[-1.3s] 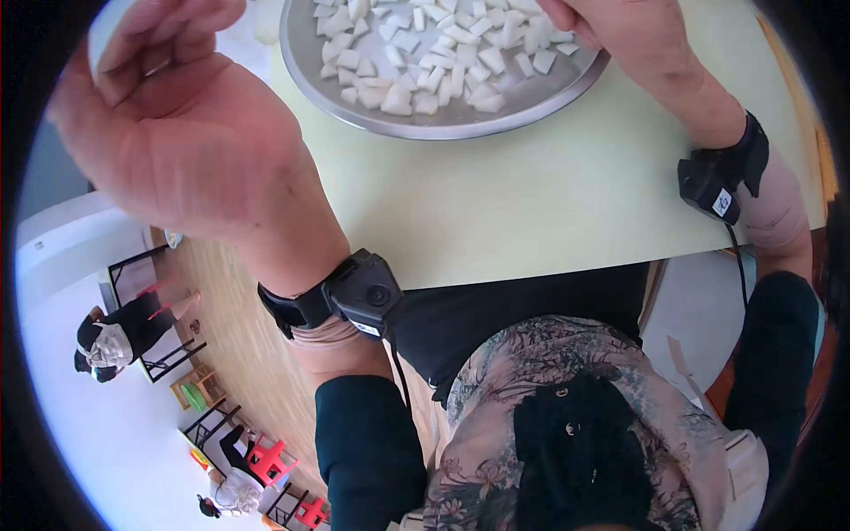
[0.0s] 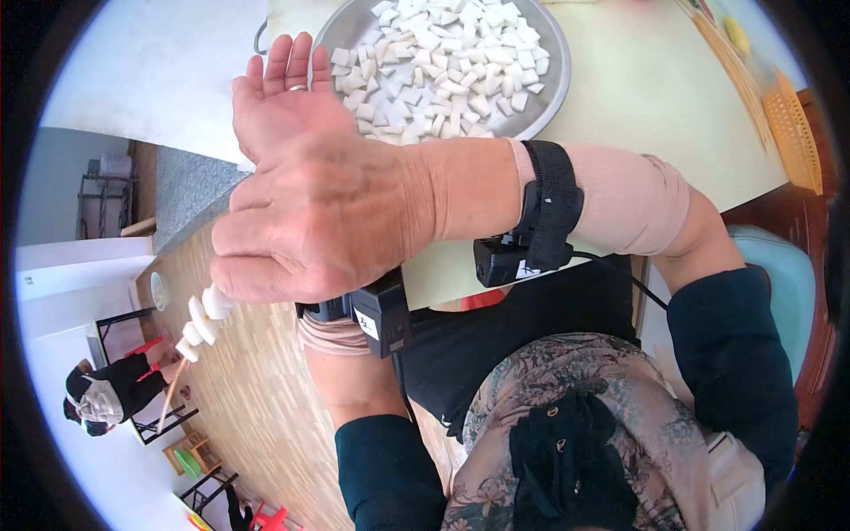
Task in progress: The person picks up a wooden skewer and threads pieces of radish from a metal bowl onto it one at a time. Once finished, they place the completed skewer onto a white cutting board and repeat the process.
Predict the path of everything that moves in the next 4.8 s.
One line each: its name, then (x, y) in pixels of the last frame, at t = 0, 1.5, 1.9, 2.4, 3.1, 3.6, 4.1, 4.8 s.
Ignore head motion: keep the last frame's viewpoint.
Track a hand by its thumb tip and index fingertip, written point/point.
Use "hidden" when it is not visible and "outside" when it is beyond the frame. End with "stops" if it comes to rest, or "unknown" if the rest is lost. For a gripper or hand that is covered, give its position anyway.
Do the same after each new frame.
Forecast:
wooden skewer with radish pieces: (194, 335) outside outside outside outside outside (335, 25) (323, 46)
white radish piece: hidden hidden hidden (475, 54) (310, 37) (237, 63) (219, 77) (201, 100)
left hand: (231, 93)/(262, 61) (480, 109)/(502, 85) (473, 74)/(491, 52) (469, 59)/(472, 39) (306, 42)/(311, 41) (237, 70)/(248, 63) (226, 82)/(227, 74) (207, 108)/(206, 98)
right hand: (259, 273)/(266, 256) outside outside outside/(493, 0) (509, 1)/(492, 14) outside/(462, 1) (470, 25)/(456, 27) (461, 38)/(457, 37)

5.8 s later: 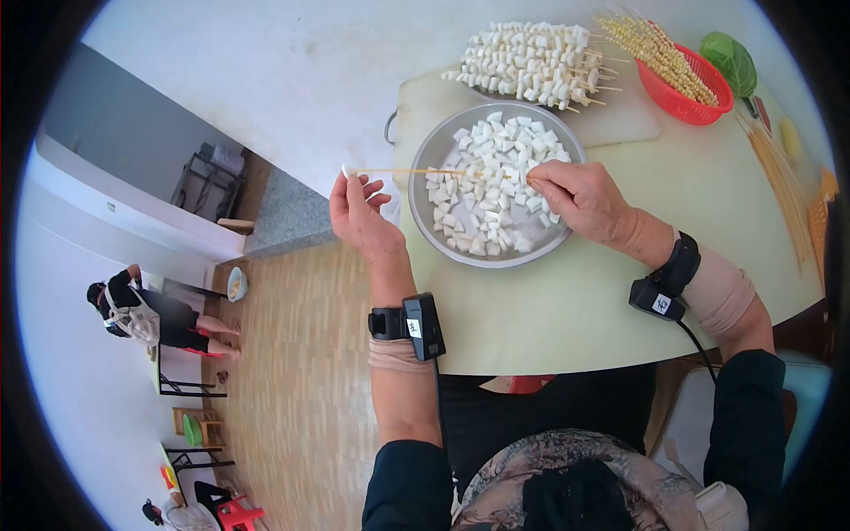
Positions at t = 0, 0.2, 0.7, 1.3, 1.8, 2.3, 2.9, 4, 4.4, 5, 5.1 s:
wooden skewer with radish pieces: (445, 173) (445, 172) (438, 176) (437, 176) (439, 176) (437, 174) (438, 172) (444, 176) (453, 163) (461, 162) (464, 161)
white radish piece: (345, 171) (346, 171) (347, 173) (343, 173) (345, 172) (346, 174) (342, 172) (391, 155) (436, 155) (459, 158) (461, 156)

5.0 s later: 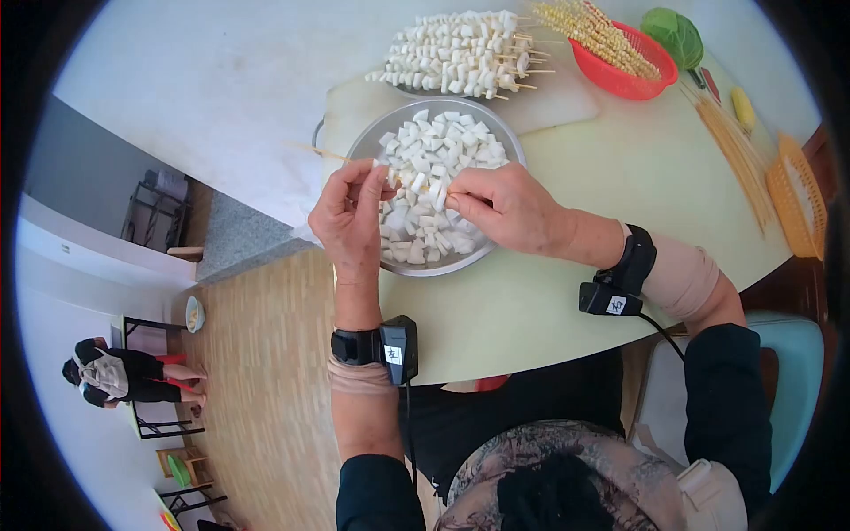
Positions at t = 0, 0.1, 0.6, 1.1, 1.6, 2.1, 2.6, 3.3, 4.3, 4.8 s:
wooden skewer with radish pieces: (381, 173) (384, 171) (377, 162) (402, 106) (395, 119) (432, 62) (464, 31) (454, 41) (373, 199) (367, 205)
white radish piece: (380, 167) (381, 166) (374, 158) (397, 103) (394, 119) (428, 74) (464, 31) (454, 41) (379, 202) (374, 206)
white radish piece: hidden hidden hidden hidden hidden hidden hidden (443, 149) (280, 197) (281, 197)
left hand: (380, 173)/(374, 162) (380, 171)/(376, 162) (376, 166)/(368, 146) (427, 226)/(423, 206) (429, 209)/(439, 187) (417, 202)/(414, 184) (434, 189)/(441, 174) (443, 162)/(446, 144) (280, 201)/(283, 191) (283, 201)/(284, 190)
right hand: (456, 202)/(462, 204) (453, 202)/(458, 206) (457, 194)/(460, 200) (469, 153)/(461, 161) (467, 164)/(461, 171) (488, 124)/(483, 137) (509, 98)/(504, 115) (502, 105)/(497, 121) (469, 212)/(473, 211) (465, 212)/(472, 213)

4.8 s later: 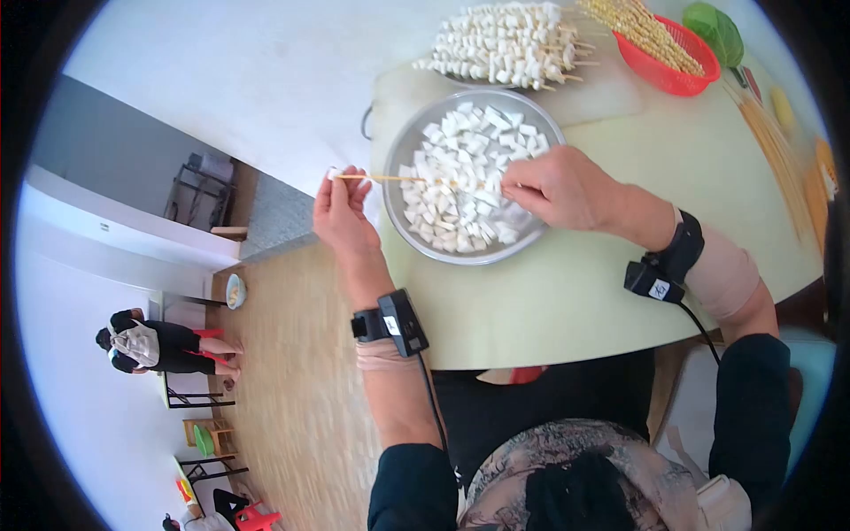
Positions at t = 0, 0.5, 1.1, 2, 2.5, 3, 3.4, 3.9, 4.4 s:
wooden skewer with radish pieces: (420, 181) (415, 181) (415, 183) (419, 172) (427, 159) (424, 166) (416, 156) (442, 154) (441, 135)
white radish piece: (426, 182) (430, 183) (427, 184) (436, 177) (441, 165) hidden hidden hidden hidden
white radish piece: (333, 174) (330, 172) (328, 166) (371, 159) (424, 157) (421, 156) (415, 155) (463, 148) hidden
left hand: (336, 178)/(336, 167) (332, 177)/(328, 166) (332, 171)/(324, 159) (369, 157)/(363, 146) (409, 154)/(405, 142) (419, 156)/(417, 150) (414, 155)/(410, 148) (465, 155)/(458, 141) (455, 192)/(444, 169)
right hand: (513, 192)/(520, 194) (516, 197)/(531, 201) (513, 201)/(515, 211) (505, 200)/(512, 200) (502, 189)/(507, 192) (504, 193)/(512, 201) (504, 184)/(504, 186) (501, 195)/(475, 155) (506, 155)/(491, 113)

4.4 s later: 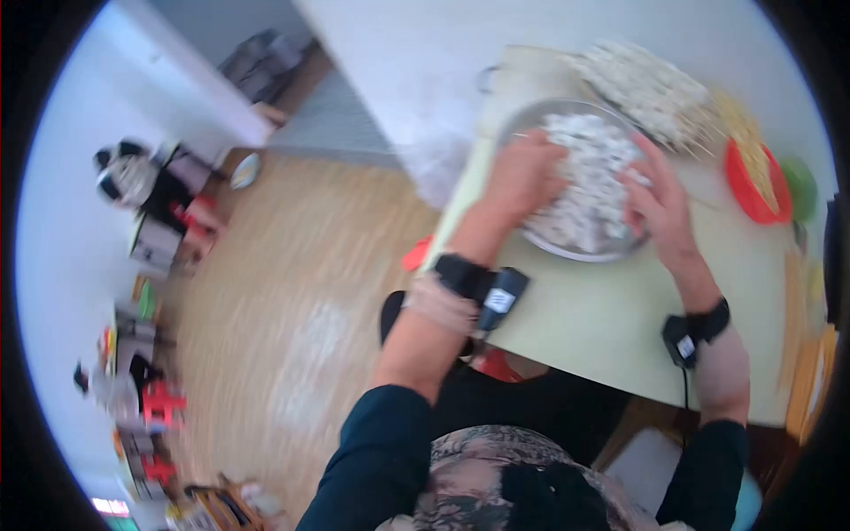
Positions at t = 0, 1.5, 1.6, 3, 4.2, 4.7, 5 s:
wooden skewer with radish pieces: (582, 130) (618, 122) (612, 124) (630, 115) (565, 150) stops
white radish piece: hidden hidden hidden (581, 135) (495, 97) (502, 97) (506, 96)
left hand: (559, 184)/(561, 159) (567, 157)/(573, 150) (560, 159)/(565, 150) (576, 145)/(579, 139) (492, 102)/(489, 91) (502, 101)/(497, 91) (503, 100)/(500, 90)
right hand: (628, 181)/(631, 140) (645, 182)/(641, 148) (637, 181)/(634, 149) (653, 175)/(645, 146) (621, 213)/(608, 177) stops

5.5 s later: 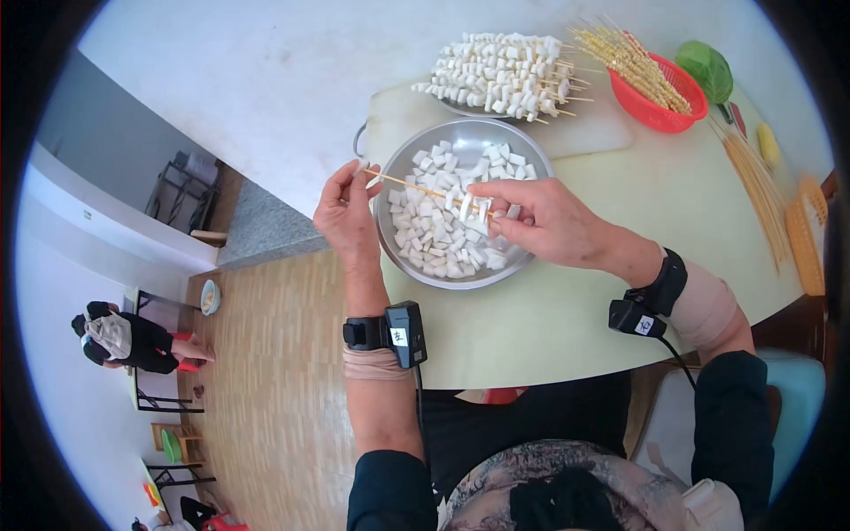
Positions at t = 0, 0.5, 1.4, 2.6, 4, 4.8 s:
wooden skewer with radish pieces: (428, 192) (429, 191) (443, 184) (454, 172) (460, 144) (460, 150)
white radish piece: (364, 167) (366, 164) (394, 163) (457, 175) hidden hidden
left hand: (361, 173)/(357, 161) (359, 171)/(357, 160) (401, 166)/(390, 156) (453, 174)/(450, 167) (432, 193)/(430, 183) (476, 239)/(483, 220)
right hand: (502, 226)/(473, 192) (497, 227)/(474, 195) (498, 217)/(479, 190) (498, 208)/(477, 184) (511, 189)/(490, 157) (510, 193)/(488, 160)

